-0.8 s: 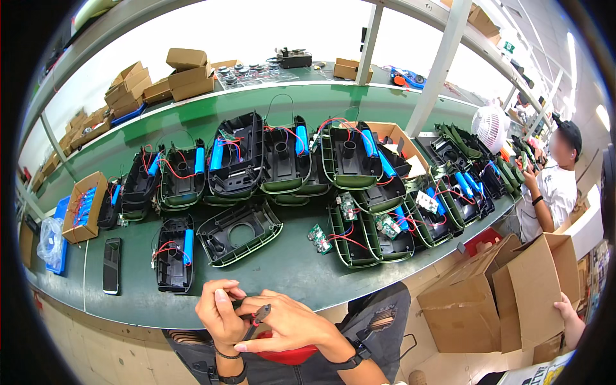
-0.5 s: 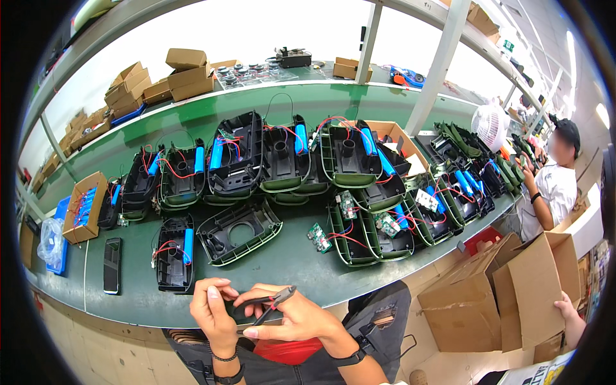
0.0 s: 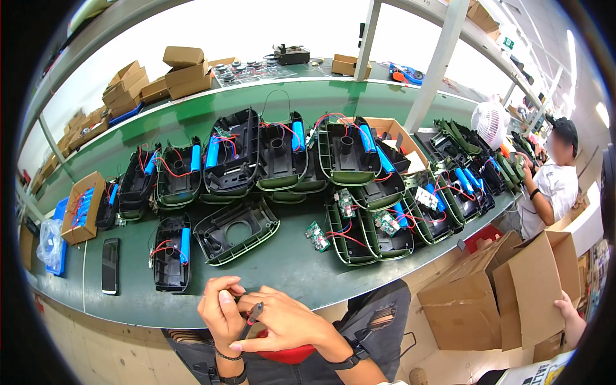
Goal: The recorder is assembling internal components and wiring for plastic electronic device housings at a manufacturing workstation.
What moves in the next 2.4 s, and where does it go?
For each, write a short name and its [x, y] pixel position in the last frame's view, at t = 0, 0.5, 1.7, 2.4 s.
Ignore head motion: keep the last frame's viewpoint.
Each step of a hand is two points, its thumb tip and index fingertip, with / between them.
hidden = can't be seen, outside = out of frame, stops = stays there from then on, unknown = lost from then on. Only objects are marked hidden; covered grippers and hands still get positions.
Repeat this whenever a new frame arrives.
black and red cutting pliers: [251, 319] [283, 292] [389, 288] [390, 285]
right hand: [234, 351]/[245, 319] [256, 331]/[248, 308] [371, 311]/[364, 309] [386, 294]/[373, 310]

